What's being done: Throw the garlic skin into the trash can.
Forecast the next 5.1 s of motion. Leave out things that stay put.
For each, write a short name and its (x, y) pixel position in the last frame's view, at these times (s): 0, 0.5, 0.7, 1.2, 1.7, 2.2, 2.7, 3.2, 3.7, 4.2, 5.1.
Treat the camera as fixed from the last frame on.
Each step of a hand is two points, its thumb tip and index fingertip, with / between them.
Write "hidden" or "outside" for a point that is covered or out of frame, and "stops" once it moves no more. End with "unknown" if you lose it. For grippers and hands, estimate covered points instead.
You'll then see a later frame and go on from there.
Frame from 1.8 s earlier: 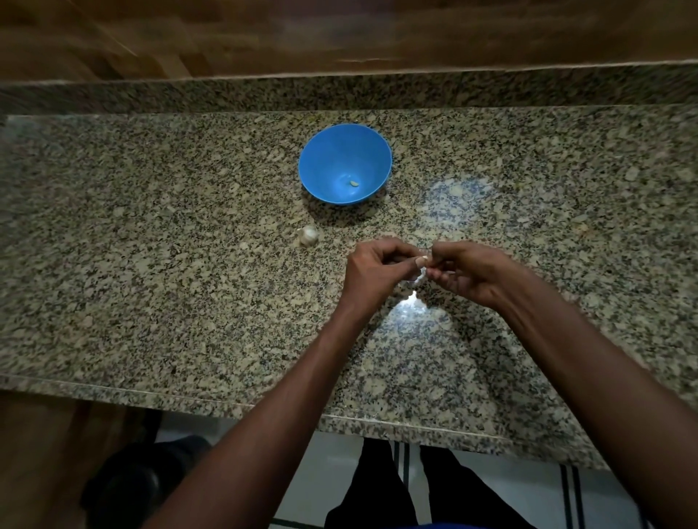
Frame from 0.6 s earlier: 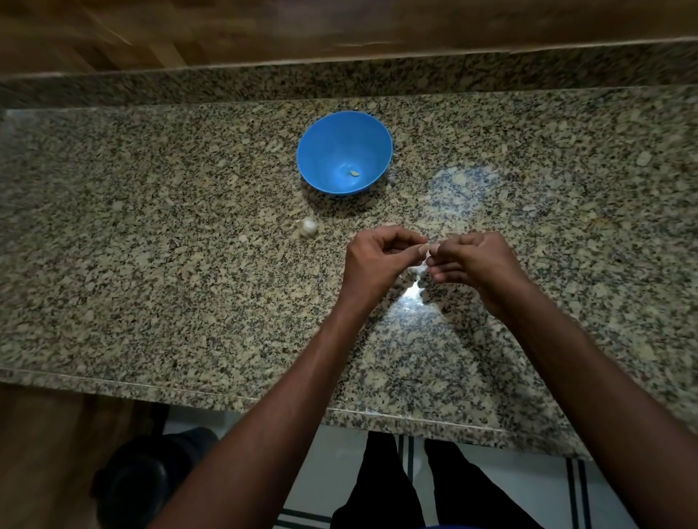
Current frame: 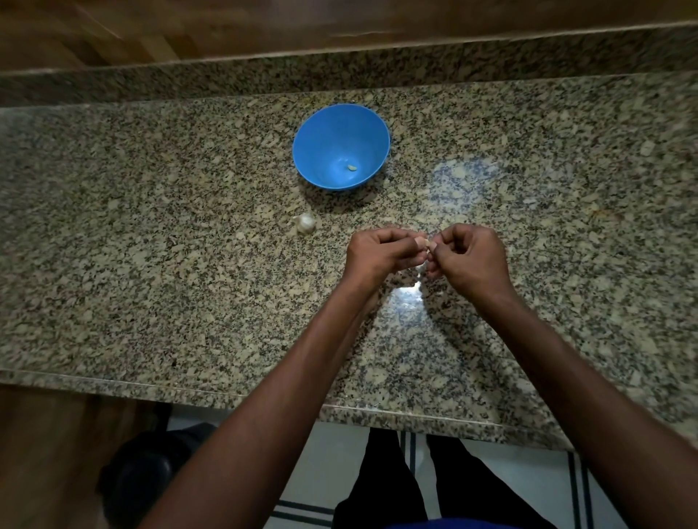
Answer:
small garlic clove: (428, 244) (434, 252) (433, 253) (439, 251) (439, 254) (439, 254) (434, 259) (442, 256) (446, 256) (447, 256) (451, 261)
left hand: (419, 248)/(420, 245) (428, 255)/(428, 253) (429, 253)/(427, 251) (433, 257)/(431, 251) (435, 256)/(439, 247) (430, 261)/(430, 252) (430, 263)/(431, 252) (437, 261)/(433, 253) (444, 260)/(438, 255) stops
right hand: (435, 244)/(435, 249) (438, 250)/(440, 259) (441, 251)/(441, 255) (441, 250)/(444, 256) (441, 253)/(447, 262) (445, 258)/(445, 264) (443, 263)/(450, 267) (448, 255)/(449, 260) (449, 254)/(452, 259) (448, 255)/(453, 264) (450, 259)/(456, 267)

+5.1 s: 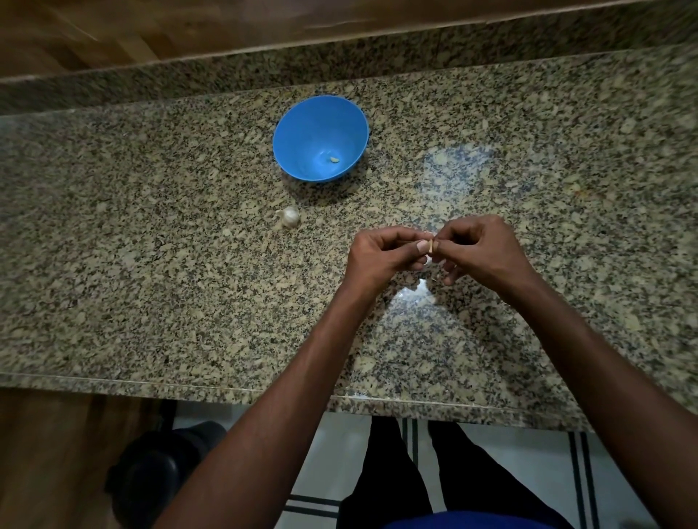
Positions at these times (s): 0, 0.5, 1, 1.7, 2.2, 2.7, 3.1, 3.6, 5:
left hand: (421, 247)/(422, 240) (427, 246)/(426, 241) (421, 244)/(425, 237) (416, 243)/(413, 242) (418, 249)/(419, 245) (422, 250)/(421, 244) (424, 249)/(424, 240) (424, 249)/(428, 238) (439, 272)/(433, 248)
right hand: (430, 245)/(436, 253) (432, 242)/(439, 246) (434, 245)/(433, 252) (427, 248)/(430, 252) (430, 256)/(432, 260) (430, 250)/(432, 253) (433, 245)/(437, 251) (436, 247)/(433, 249) (463, 265)/(455, 259)

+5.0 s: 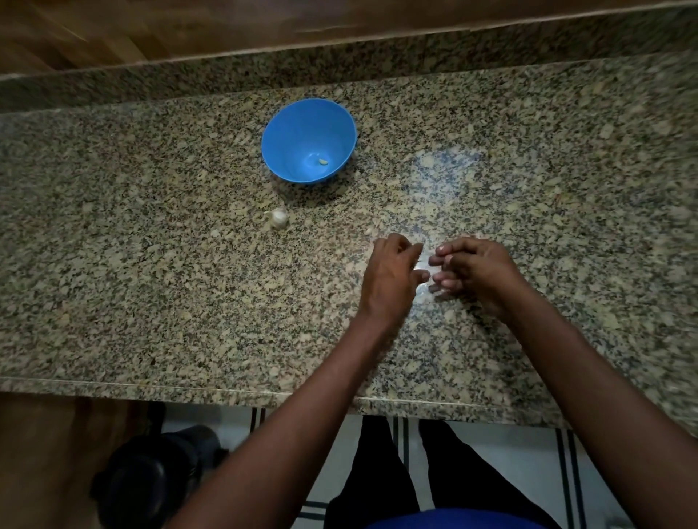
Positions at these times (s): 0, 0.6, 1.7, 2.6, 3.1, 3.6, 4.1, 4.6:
garlic skin: hidden hidden (240, 344) outside outside hidden hidden hidden
left hand: (425, 272)/(419, 249) (401, 277)/(410, 286) (231, 357)/(229, 350) outside outside (121, 496)/(126, 498) (60, 521)/(59, 515) (6, 465)/(5, 462)
right hand: (448, 265)/(441, 260) (454, 271)/(456, 258) (281, 337)/(273, 351) outside outside (121, 491)/(132, 478) (67, 511)/(74, 510) (44, 463)/(47, 472)

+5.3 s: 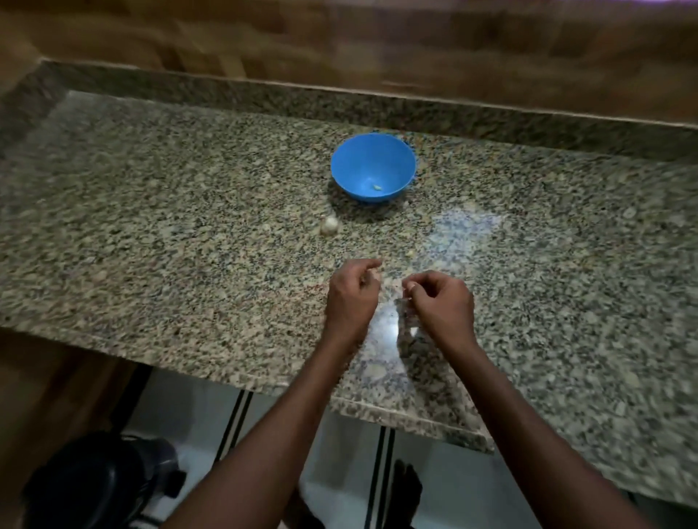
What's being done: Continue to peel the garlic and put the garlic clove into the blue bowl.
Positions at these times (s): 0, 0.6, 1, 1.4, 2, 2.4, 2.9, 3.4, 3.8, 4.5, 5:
white garlic bulb: (330, 224) (330, 224) (330, 224) (330, 224) (372, 235) (397, 245) (406, 243) (407, 247) (401, 255) (400, 243) (372, 237)
left hand: (373, 273)/(380, 261) (385, 270)/(378, 242) (366, 265)/(368, 249) (317, 239)/(314, 211) (364, 246)/(370, 225) (392, 255)/(396, 229) (408, 250)/(405, 230) (407, 250)/(408, 233) (400, 258)/(402, 240) (405, 245)/(402, 228) (384, 240)/(376, 224)
right hand: (409, 280)/(404, 283) (399, 203)/(400, 203) (379, 180)/(372, 182) (350, 202)/(352, 205) (378, 239)/(380, 236) (406, 245)/(401, 245) (418, 245)/(411, 248) (417, 248)/(406, 251) (413, 255)/(403, 257) (411, 255)/(404, 250) (411, 255)/(413, 253)

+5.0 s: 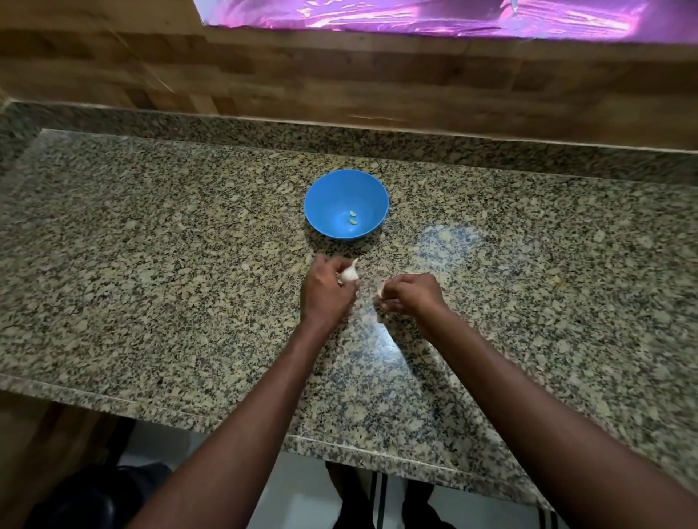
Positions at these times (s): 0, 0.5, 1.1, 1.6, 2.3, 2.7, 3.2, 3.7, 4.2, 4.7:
plump garlic clove: (381, 291) (389, 294) (401, 298) hidden hidden hidden hidden hidden hidden hidden
thin tan garlic piece: hidden hidden (367, 293) (352, 293) stops
left hand: (359, 279)/(351, 263) (387, 296)/(380, 289) (363, 296)/(366, 286) (366, 310)/(371, 294) (400, 334)/(393, 300) (400, 335)/(392, 301) (401, 339)/(392, 299) (401, 339)/(392, 299) (401, 340)/(392, 300) (403, 324)/(403, 308)
right hand: (386, 294)/(387, 292) (391, 296)/(395, 296) (407, 300)/(407, 299) (416, 312)/(419, 312) (412, 323)/(420, 321) (429, 326)/(431, 326) (418, 325)/(426, 320) (430, 317)/(428, 319) (421, 320)/(430, 312) (428, 320)/(430, 319)

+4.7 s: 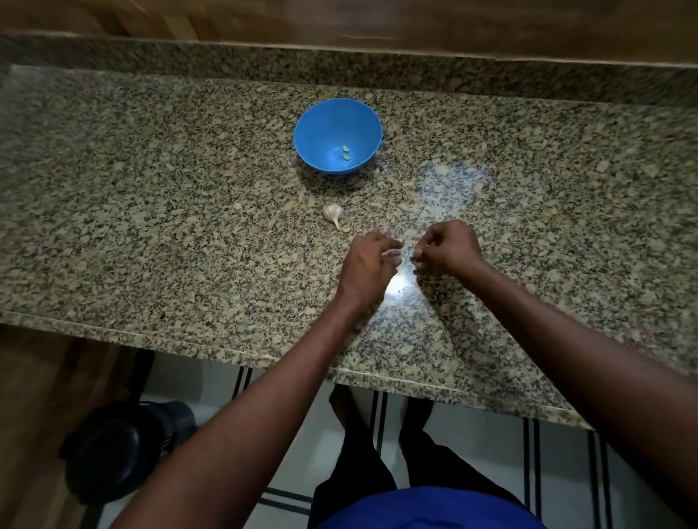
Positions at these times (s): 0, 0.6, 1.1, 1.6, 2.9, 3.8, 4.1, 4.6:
plump garlic clove: hidden (422, 249) (419, 252) (423, 243) (430, 238) (425, 231) (422, 231) (429, 231)
left hand: (396, 257)/(396, 242) (414, 250)/(414, 247) (413, 253)/(414, 247) (414, 238)/(414, 234) (425, 238)/(423, 238) (418, 236)/(422, 232) (412, 235)/(414, 233) (413, 247)/(412, 247)
right hand: (421, 253)/(422, 252) (427, 253)/(429, 268) (426, 254)/(425, 269) (426, 251)/(430, 247) (436, 239)/(436, 243) (444, 235)/(441, 245) (433, 229)/(431, 234) (432, 239)/(431, 236)

